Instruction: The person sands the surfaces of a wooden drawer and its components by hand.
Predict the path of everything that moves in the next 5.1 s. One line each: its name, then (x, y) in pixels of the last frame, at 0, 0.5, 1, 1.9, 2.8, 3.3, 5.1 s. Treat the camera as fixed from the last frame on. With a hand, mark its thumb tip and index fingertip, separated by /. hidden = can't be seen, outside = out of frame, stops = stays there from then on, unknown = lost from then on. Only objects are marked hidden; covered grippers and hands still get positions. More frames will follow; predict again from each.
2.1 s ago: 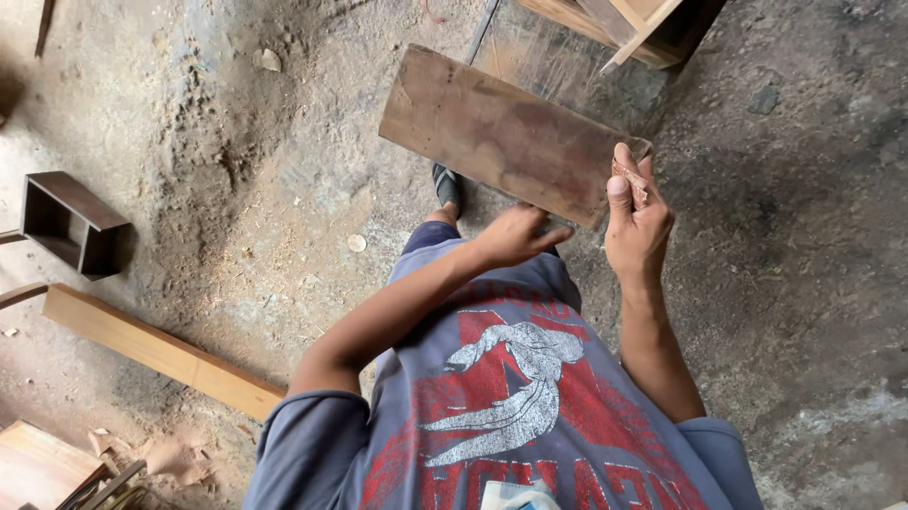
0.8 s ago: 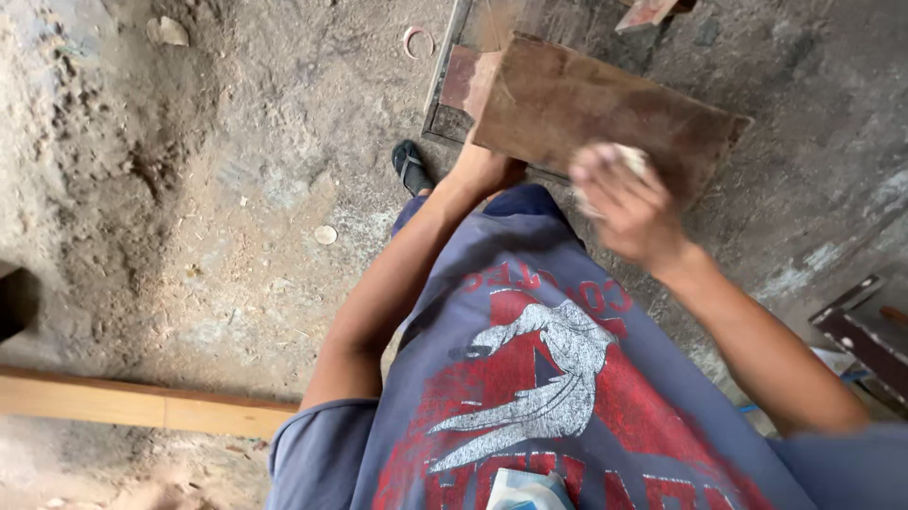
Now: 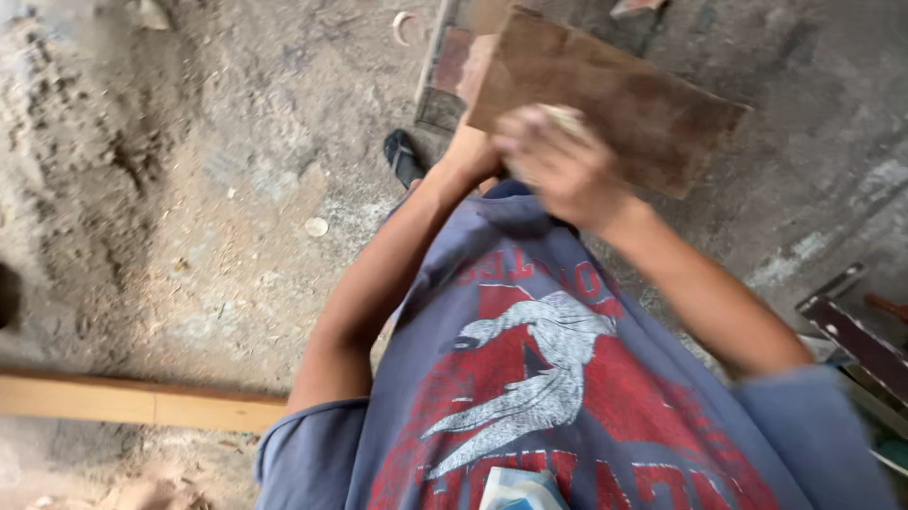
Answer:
dark brown wooden drawer: (606, 102) (611, 122) (612, 113) (604, 113) stops
folded reddish sandpaper: (546, 130) (543, 32) (492, 132) (583, 137) (689, 292) (786, 275) (781, 161)
left hand: (529, 138)/(537, 121) (534, 126)/(540, 85) (538, 124)/(537, 82) (529, 129)/(530, 113) (533, 137)/(535, 126) (474, 216)/(479, 198) (696, 94)/(686, 90)
right hand: (538, 173)/(520, 141) (505, 89)/(499, 43) (487, 163)/(474, 124) (552, 183)/(544, 154) (693, 299)/(702, 275) (798, 287)/(778, 260) (723, 172)/(751, 136)

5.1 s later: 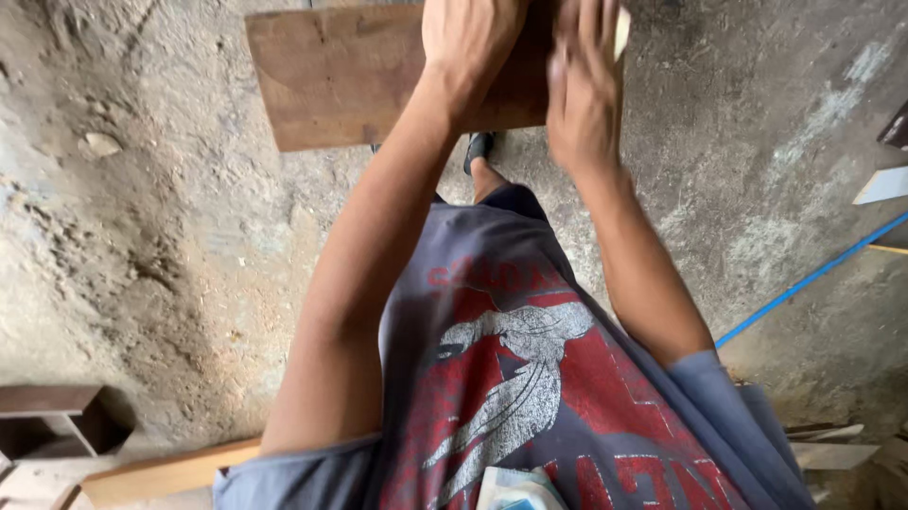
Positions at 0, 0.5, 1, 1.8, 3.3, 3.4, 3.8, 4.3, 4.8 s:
dark brown wooden drawer: (409, 74) (401, 65) (396, 66) (410, 72) (437, 67) stops
folded reddish sandpaper: (613, 34) (608, 59) (606, 73) (590, 120) (811, 128) (814, 124) (752, 101) outside (655, 24)
left hand: outside (506, 9)/(499, 13) outside outside (663, 131)/(678, 96) (670, 136)/(684, 101) (735, 126)/(740, 72) (659, 46)/(638, 53) (651, 55)/(636, 78)
right hand: (558, 76)/(570, 22) (559, 76)/(564, 32) (559, 94)/(571, 48) (546, 139)/(550, 102) (799, 135)/(791, 112) (801, 132)/(791, 111) (750, 110)/(726, 94) (674, 3)/(637, 6) (667, 20)/(620, 36)

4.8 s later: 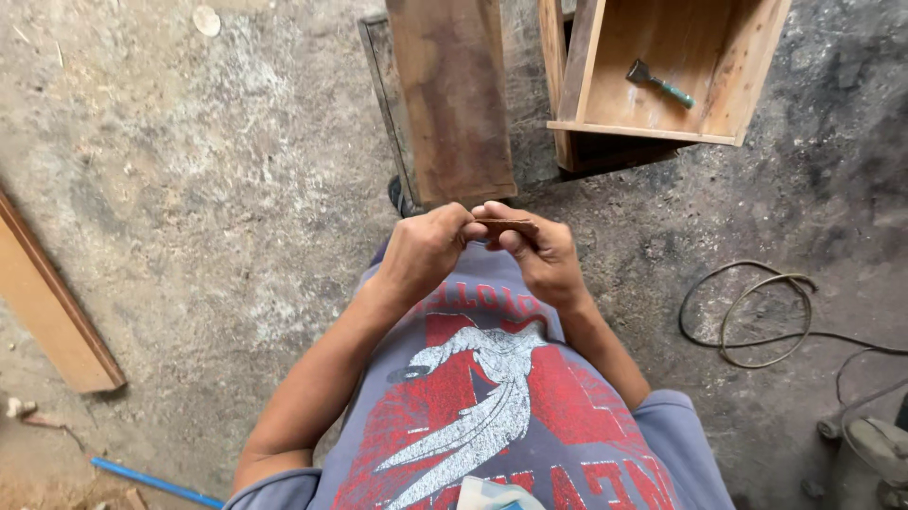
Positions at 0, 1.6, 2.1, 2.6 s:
dark brown wooden drawer: (451, 78) hidden hidden (447, 48)
folded reddish sandpaper: (504, 225) hidden outside (456, 65)
right hand: (507, 232)/(493, 206) (401, 83)/outside (405, 62)/(451, 4) (406, 155)/(444, 69)

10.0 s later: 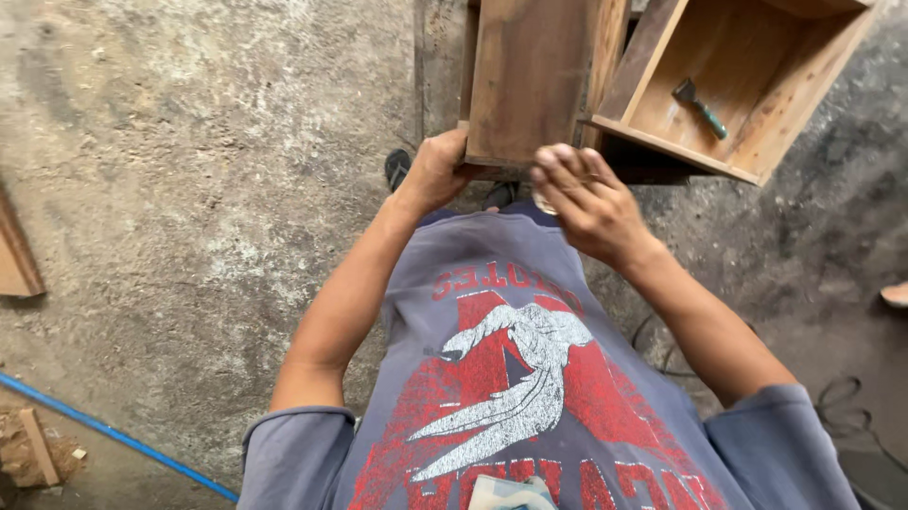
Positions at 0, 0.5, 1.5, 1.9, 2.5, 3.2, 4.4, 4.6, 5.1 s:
dark brown wooden drawer: (528, 64) (522, 82) (515, 66) (515, 66) (515, 66) (518, 57) (512, 80) (505, 78) (510, 97)
folded reddish sandpaper: (546, 198) (441, 172) (587, 189) (502, 221) (497, 187) (498, 178) (472, 173) (461, 168) (514, 185)
left hand: (489, 166)/(489, 137) (479, 164)/(482, 147) (520, 200)/(513, 166) (479, 231)/(469, 218) (445, 169)/(405, 118) (448, 142)/(443, 119) (452, 141)/(440, 122) (445, 136)/(437, 120) (460, 145)/(454, 123)
right hand: (544, 189)/(524, 164) (470, 181)/(444, 159) (581, 200)/(574, 184) (498, 254)/(479, 226) (488, 192)/(473, 170) (502, 168)/(461, 149) (497, 166)/(460, 150) (482, 162)/(449, 145) (524, 177)/(493, 168)

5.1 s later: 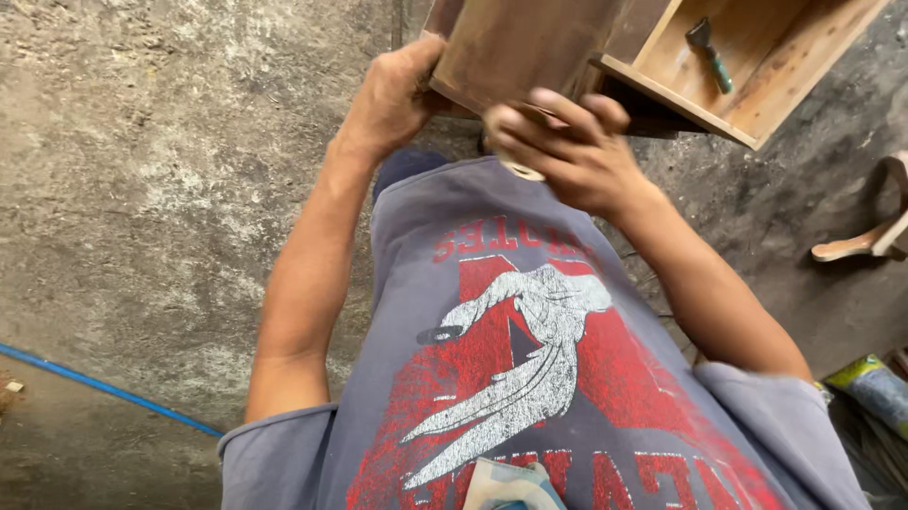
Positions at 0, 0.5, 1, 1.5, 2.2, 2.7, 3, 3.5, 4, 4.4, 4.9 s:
dark brown wooden drawer: (522, 42) (572, 42) (529, 37) stops
folded reddish sandpaper: (521, 156) (575, 129) (725, 5) (657, 130) (557, 189) (497, 186) (404, 205) (461, 224) (568, 208) (536, 191) (547, 205)
small dark wood chip: hidden hidden hidden (564, 46) (564, 46) (564, 46) (559, 62) (549, 96) (593, 145) (563, 143) (570, 151)
left hand: (459, 98)/(455, 70) (505, 126)/(504, 78) (477, 40)/(451, 61) (489, 38)/(466, 49) (558, 210)/(549, 184) (472, 205)/(474, 170) (395, 213)/(365, 170) (447, 162)/(446, 179) (596, 159)/(591, 144) (552, 144)/(542, 122) (563, 161)/(560, 144)
right hand: (532, 147)/(499, 134) (589, 153)/(578, 126) (699, 6)/(688, 3) (674, 127)/(656, 116) (564, 208)/(552, 200) (536, 68)/(548, 56) (527, 42)/(535, 36) (550, 110)/(559, 98) (579, 164)/(600, 145) (562, 155)/(571, 136) (563, 163)/(574, 143)

